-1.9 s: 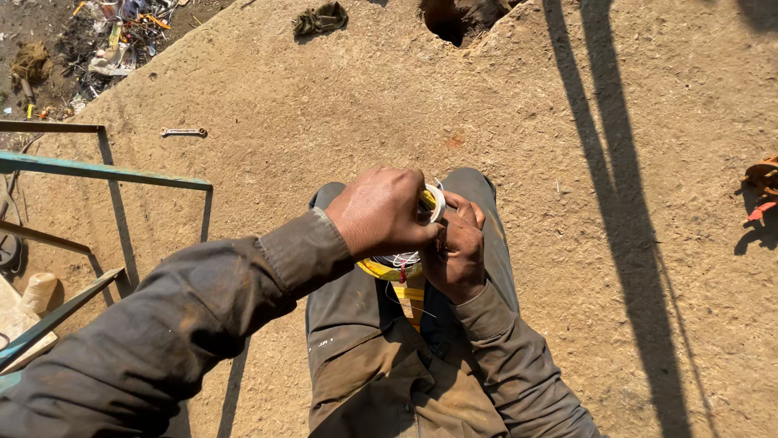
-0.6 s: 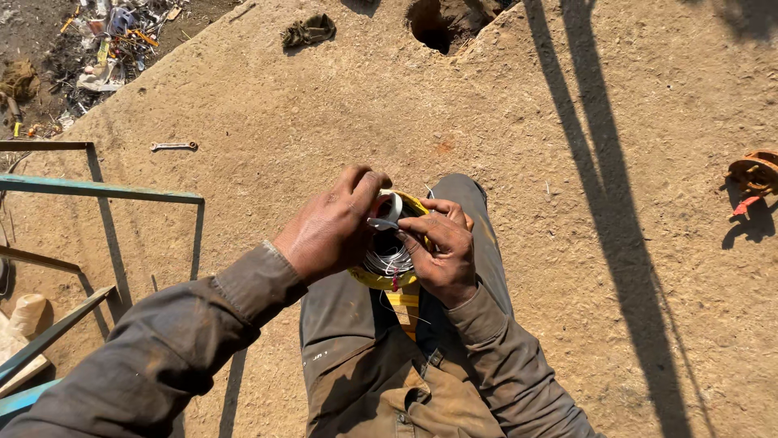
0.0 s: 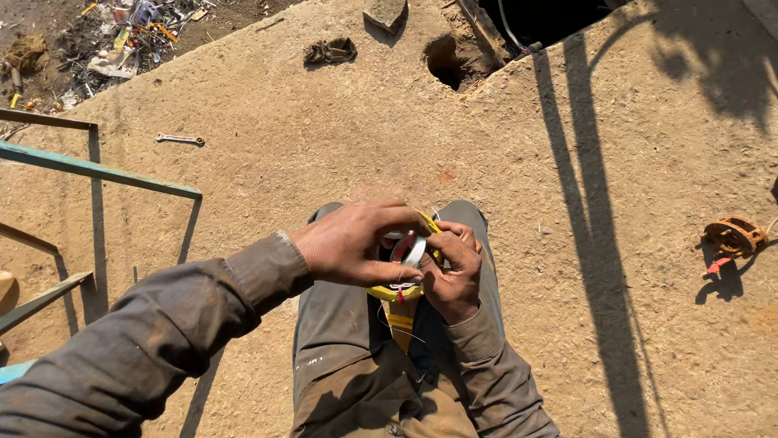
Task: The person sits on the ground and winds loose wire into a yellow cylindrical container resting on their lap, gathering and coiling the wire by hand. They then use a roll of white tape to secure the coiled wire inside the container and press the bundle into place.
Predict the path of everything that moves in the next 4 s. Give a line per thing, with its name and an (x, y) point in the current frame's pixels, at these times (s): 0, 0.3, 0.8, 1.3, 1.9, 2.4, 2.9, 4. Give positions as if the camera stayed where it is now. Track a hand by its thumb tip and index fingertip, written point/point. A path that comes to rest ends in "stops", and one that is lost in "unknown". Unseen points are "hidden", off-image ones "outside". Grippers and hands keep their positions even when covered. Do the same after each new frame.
white tape roll: (408, 252) (418, 209) (397, 253) (417, 215) (396, 229) (416, 215) (392, 231) (396, 227)
left hand: (410, 275)/(422, 233) (398, 233)/(410, 192) (406, 292)/(429, 228) (403, 246)/(404, 208) (393, 247)/(403, 185) (421, 236)/(402, 222) (389, 250)/(398, 189) (385, 243)/(394, 210)
right hand: (414, 248)/(420, 237) (414, 244)/(418, 233) (408, 245)/(412, 237) (415, 251)/(414, 236) (416, 244)/(415, 232) (410, 248)/(417, 242) (402, 250)/(404, 241) (397, 257)/(400, 247)

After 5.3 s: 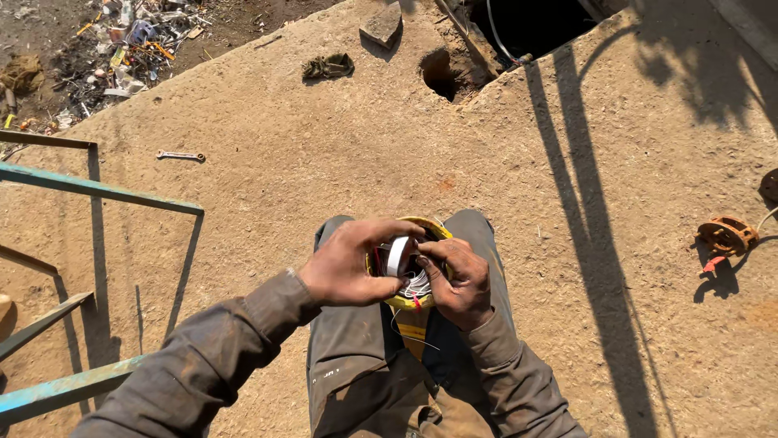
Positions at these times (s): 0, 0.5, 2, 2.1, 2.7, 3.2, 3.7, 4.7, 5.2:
white tape roll: (399, 255) (420, 233) (406, 260) (408, 246) (384, 235) (399, 226) (382, 235) (402, 223) (409, 227)
left hand: (403, 281)/(424, 230) (414, 251)/(419, 215) (399, 285)/(408, 239) (406, 267)/(407, 193) (401, 259)/(401, 211) (391, 248)/(398, 189) (397, 260)/(406, 210) (417, 245)/(422, 209) (411, 250)/(409, 196)

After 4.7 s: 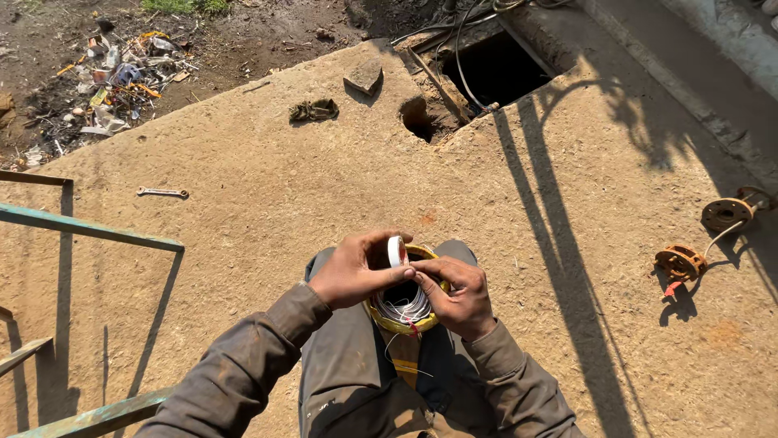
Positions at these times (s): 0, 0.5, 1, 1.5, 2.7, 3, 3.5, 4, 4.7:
white tape roll: (397, 253) (402, 257) (410, 245) (405, 276) (413, 249) (401, 250) (411, 255) (399, 268) (410, 254)
left hand: (413, 273)/(415, 240) (405, 279)/(401, 227) (423, 264)/(413, 245) (404, 294)/(408, 245) (415, 262)/(412, 219) (415, 270)/(414, 234) (404, 273)/(392, 213) (413, 293)/(407, 239) (431, 277)/(418, 226)
right hand: (414, 275)/(412, 263) (418, 277)/(413, 267) (421, 277)/(419, 264) (421, 274)/(417, 269) (427, 271)/(422, 261) (428, 274)/(423, 265) (431, 278)/(424, 271) (432, 269)/(427, 258) (434, 274)/(428, 264)

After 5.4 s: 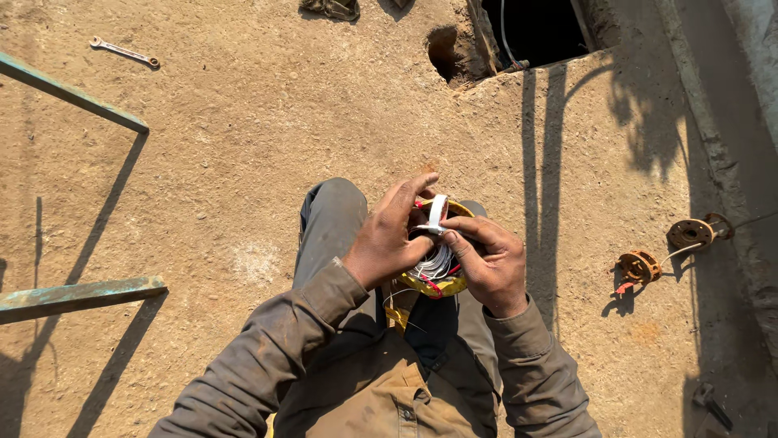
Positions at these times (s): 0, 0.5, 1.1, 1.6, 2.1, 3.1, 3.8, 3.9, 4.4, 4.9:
white tape roll: (438, 213) (424, 202) (444, 200) (432, 198) (451, 213) (456, 228) (439, 197) (433, 200) (457, 232) (457, 212)
left hand: (437, 239)/(434, 178) (443, 215)/(449, 180) (447, 226)/(440, 164) (448, 215)/(452, 183) (452, 234)/(440, 196) (457, 246)/(453, 214) (460, 219)/(462, 175) (453, 219)/(456, 182) (455, 238)/(451, 204) (471, 221)/(458, 185)
right hand: (450, 234)/(445, 222) (449, 227)/(444, 216) (458, 228)/(455, 214) (460, 218)/(456, 207) (463, 221)/(459, 212) (468, 217)/(465, 207) (464, 219)/(460, 202) (463, 212)/(460, 202) (469, 211)/(471, 203) (470, 228)/(471, 218)

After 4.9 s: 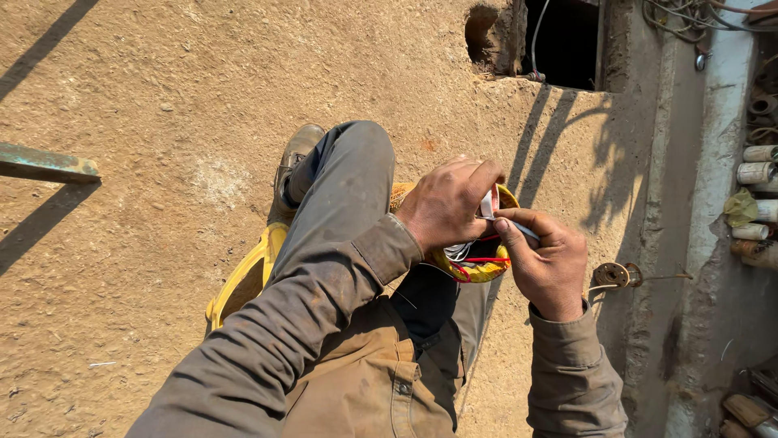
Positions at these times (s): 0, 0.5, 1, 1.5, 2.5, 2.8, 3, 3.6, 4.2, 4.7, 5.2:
white tape roll: (489, 203) (477, 205) (489, 193) (492, 224) (459, 233) (448, 246) (466, 273) (459, 355) (388, 360) (322, 360) (329, 354)
coiled white wire bundle: (461, 249) (464, 240) (463, 252) (473, 229) (475, 217) (462, 231) (464, 225) (460, 233) (459, 234) (459, 234) (463, 230)
left hand: (499, 216)/(501, 177) (450, 228)/(472, 189) (498, 213)/(495, 149) (487, 239)/(494, 180) (479, 233)/(457, 210) (461, 247)/(441, 227) (494, 288)/(468, 262) (461, 368)/(454, 338) (399, 371)/(392, 340) (318, 389)/(328, 341) (434, 282)/(441, 255)
right hand: (500, 223)/(502, 213) (504, 213)/(504, 204) (505, 220)/(505, 207) (503, 219)/(503, 207) (468, 211)/(472, 202) (457, 215)/(464, 206) (466, 207)/(472, 201) (476, 196)/(485, 203) (507, 247)/(524, 194) (430, 337)/(434, 328) (445, 308)/(453, 295)

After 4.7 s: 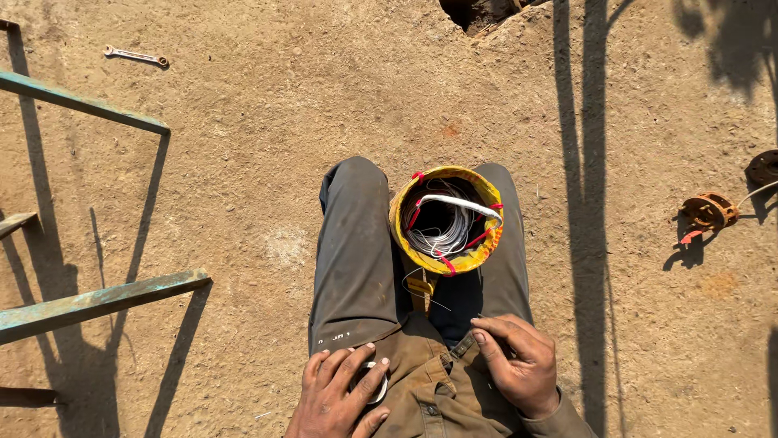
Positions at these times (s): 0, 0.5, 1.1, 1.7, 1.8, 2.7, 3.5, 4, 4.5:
yellow cylindrical container: (447, 220) (451, 215) (437, 240) (446, 225) stops
coiled white wire bundle: (445, 226) (448, 218) (446, 245) (457, 223) (459, 220) (464, 215) (458, 213) (465, 216) (466, 212)
left hand: (386, 408)/(380, 362) (443, 279)/(445, 249) (433, 257)/(430, 251) (434, 268)/(444, 258) (443, 273)/(457, 261) (440, 267)/(446, 251) (437, 259)/(456, 247) (452, 250)/(461, 244) (453, 245)/(456, 244)
right hand: (478, 331)/(478, 321) (468, 301)/(470, 284) (492, 286)/(485, 252) (457, 271)/(458, 275) (464, 273)/(465, 272) (478, 258)/(465, 258) (463, 263)/(470, 264) (488, 244)/(486, 229) (486, 254)/(491, 255)

